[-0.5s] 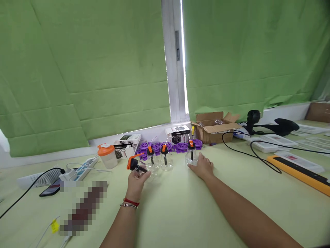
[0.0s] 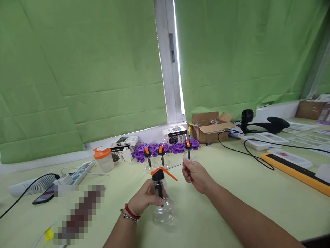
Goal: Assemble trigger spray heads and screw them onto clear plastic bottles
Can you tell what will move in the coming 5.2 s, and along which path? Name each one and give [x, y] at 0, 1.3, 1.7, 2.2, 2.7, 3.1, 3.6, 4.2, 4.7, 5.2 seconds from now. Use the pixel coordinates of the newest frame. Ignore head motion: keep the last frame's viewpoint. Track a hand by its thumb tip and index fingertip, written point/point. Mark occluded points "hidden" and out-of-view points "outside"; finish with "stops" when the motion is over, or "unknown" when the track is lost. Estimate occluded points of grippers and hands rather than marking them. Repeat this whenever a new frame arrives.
black spray head with orange trigger: [158, 177] [155, 174] [151, 174] [143, 170] [140, 167] [142, 166] [147, 172] [150, 177] stops
clear plastic bottle: [163, 209] [152, 198] [145, 194] [136, 188] [134, 184] [137, 184] [153, 186] [166, 184] [166, 177] [167, 175]
black spray head with orange trigger: [161, 151] [161, 151] [161, 151] [161, 151] [152, 154] [142, 157] stops
clear plastic bottle: [163, 163] [163, 163] [163, 163] [163, 163] [154, 167] [152, 167] [150, 167] [143, 167] stops
small brass nozzle tip: [183, 164] [175, 169] [172, 169] hidden hidden hidden hidden [168, 167] stops
left hand: [164, 204]/[165, 192] [156, 189]/[156, 187] [148, 178]/[153, 184] [139, 173]/[144, 176] [135, 174]/[143, 174] [138, 175]/[145, 174] [155, 184]/[156, 178] [154, 171]/[153, 178] [147, 170]/[149, 176] [145, 170]/[149, 176]
right hand: [184, 158]/[183, 169] [175, 168]/[177, 170] [173, 167]/[173, 168] [174, 167]/[176, 168] [161, 161]/[160, 164] [165, 169]/[164, 169] [166, 168]/[166, 171] [167, 181]/[169, 177] [173, 176]/[169, 171] [174, 190]/[170, 172]

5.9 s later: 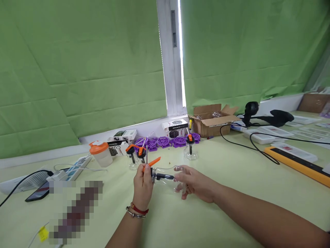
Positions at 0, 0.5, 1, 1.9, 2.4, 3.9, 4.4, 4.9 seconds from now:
black spray head with orange trigger: [150, 173] [150, 175] [151, 188] [158, 202] stops
clear plastic bottle: [173, 178] [216, 149] [212, 150] [210, 149] stops
black spray head with orange trigger: [190, 140] [190, 140] [190, 140] [164, 177] [159, 182] [150, 174] [148, 174] [145, 170]
clear plastic bottle: [191, 153] [191, 153] [191, 153] [178, 190] [168, 217] [159, 204] [156, 202] [163, 185]
small brass nozzle tip: hidden hidden hidden hidden [178, 161] [169, 161] stops
left hand: [149, 166]/[150, 174] [152, 165]/[150, 174] [153, 176]/[149, 184] [172, 178]/[159, 163] [165, 182]/[163, 172] [152, 169]/[154, 167] [150, 168]/[153, 167] [144, 164]/[144, 160]
right hand: [176, 179]/[174, 167] [213, 155]/[221, 145] [208, 154]/[221, 144] [177, 201]/[178, 180] [175, 154]/[179, 163] [169, 161]/[170, 159] [169, 159]/[170, 158] [170, 164]/[172, 163]

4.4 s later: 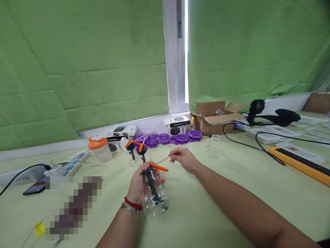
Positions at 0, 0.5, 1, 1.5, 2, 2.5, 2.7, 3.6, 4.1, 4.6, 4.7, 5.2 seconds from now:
black spray head with orange trigger: [148, 171] [145, 167] [155, 171] [158, 174] [156, 171] [152, 169] [155, 169] [162, 174] [164, 194] [150, 188] [147, 188] [153, 188]
clear plastic bottle: [156, 200] [164, 184] [182, 177] [184, 178] [183, 176] [191, 171] [208, 165] [207, 146] stops
black spray head with orange trigger: [142, 149] [142, 149] [142, 149] [142, 149] [142, 149] [142, 149] [142, 149] [142, 149] [141, 150] [137, 146] [135, 148] [159, 178]
clear plastic bottle: [145, 165] [145, 165] [145, 165] [145, 165] [145, 165] [145, 165] [145, 165] [145, 165] [146, 167] [144, 161] [145, 165] [171, 219]
left hand: [151, 165]/[154, 164] [145, 162]/[144, 157] [156, 168]/[159, 164] [156, 166]/[161, 166] [156, 165]/[160, 166] [153, 164]/[155, 162] [157, 166]/[156, 161] [165, 170]/[161, 162] [147, 154]/[138, 144] [143, 152]/[135, 139] [142, 154]/[131, 139] [164, 185]/[162, 168]
right hand: [170, 156]/[171, 155] [170, 162]/[172, 160] [188, 163]/[180, 169] [187, 179]/[184, 159] [186, 192]/[180, 165] [197, 182]/[195, 163] [208, 175]/[212, 159] [185, 171]/[186, 164] [174, 193]/[173, 200] [158, 188]/[158, 194] [157, 182]/[157, 190] [178, 156]/[182, 164]

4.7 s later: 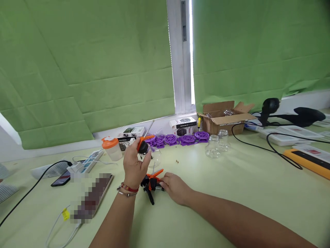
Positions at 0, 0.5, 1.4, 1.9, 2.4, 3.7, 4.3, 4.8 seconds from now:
black spray head with orange trigger: [154, 183] [159, 184] [171, 186] stops
black spray head with orange trigger: [143, 147] [165, 175] [162, 172] [162, 171] [152, 165] [159, 172] [161, 172] [162, 172]
clear plastic bottle: [152, 162] [172, 208] [170, 202] [169, 201] [167, 184] [181, 170] [185, 174] [193, 170]
small brass nozzle tip: hidden [185, 162] [183, 161] [182, 161] [178, 158] hidden hidden hidden
left hand: [149, 153]/[139, 139] [169, 182]/[167, 167] [164, 175]/[164, 167] [163, 174]/[164, 167] [152, 168]/[150, 159] [158, 166]/[160, 173] [159, 165]/[162, 172] [156, 166]/[159, 173]
right hand: [163, 180]/[164, 187] [183, 156]/[188, 164] [181, 159]/[183, 162] [181, 159]/[183, 159] [180, 159]/[180, 160] [186, 172]/[182, 156] [186, 184]/[178, 166] [197, 177]/[191, 166]

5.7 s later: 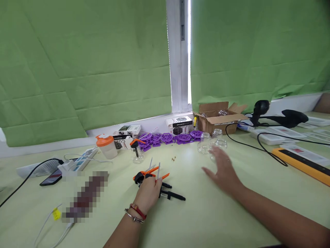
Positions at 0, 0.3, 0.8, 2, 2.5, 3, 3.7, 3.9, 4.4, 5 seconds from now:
black spray head with orange trigger: [160, 192] [158, 192] [153, 199] stops
black spray head with orange trigger: [135, 145] [135, 145] [133, 145] [155, 158] [153, 157] [156, 161] [153, 158] [151, 157] [145, 159] [151, 160]
clear plastic bottle: [138, 157] [138, 157] [138, 157] [159, 185] [159, 180] [157, 177] [155, 173] [161, 172] [163, 160] [171, 163]
small brass nozzle tip: hidden hidden hidden [177, 148] [173, 147] [175, 147] [176, 157] [174, 159] [174, 158] hidden
left hand: [163, 177]/[157, 189] [156, 171]/[152, 178] [138, 148]/[134, 139] [160, 163]/[157, 153] [158, 160]/[155, 152] unknown
right hand: [205, 168]/[208, 152] [175, 200]/[171, 197] [170, 190]/[167, 185] [177, 146]/[180, 152] [173, 145]/[174, 149] [175, 148]/[175, 146] [176, 156]/[177, 156] [176, 159]/[175, 160] [174, 159]/[175, 160] [173, 150]/[170, 158]

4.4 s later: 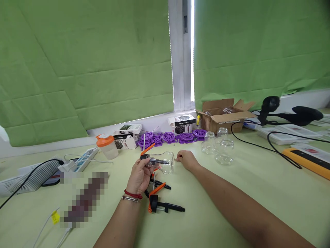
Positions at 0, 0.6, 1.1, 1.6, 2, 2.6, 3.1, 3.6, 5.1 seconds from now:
black spray head with orange trigger: [146, 161] [152, 162] [153, 167] [153, 166] [153, 167] [152, 165] [154, 168] [162, 165] [170, 164]
clear plastic bottle: [165, 163] [174, 165] [177, 166] [177, 167] [178, 168] [205, 157] [213, 153] stops
left hand: [150, 159]/[148, 159] [157, 162]/[155, 160] [152, 157]/[155, 167] [154, 157]/[156, 166] [154, 157]/[156, 167] [149, 156]/[150, 164] [155, 160]/[156, 166] [164, 167]/[161, 160] [188, 193]/[170, 157]
right hand: [177, 159]/[178, 160] [176, 151]/[172, 159] [180, 179]/[176, 155] [178, 173]/[175, 156] [178, 173]/[175, 158] [201, 165]/[208, 150] [209, 160]/[220, 148] [173, 175]/[175, 186] [176, 174]/[179, 183]

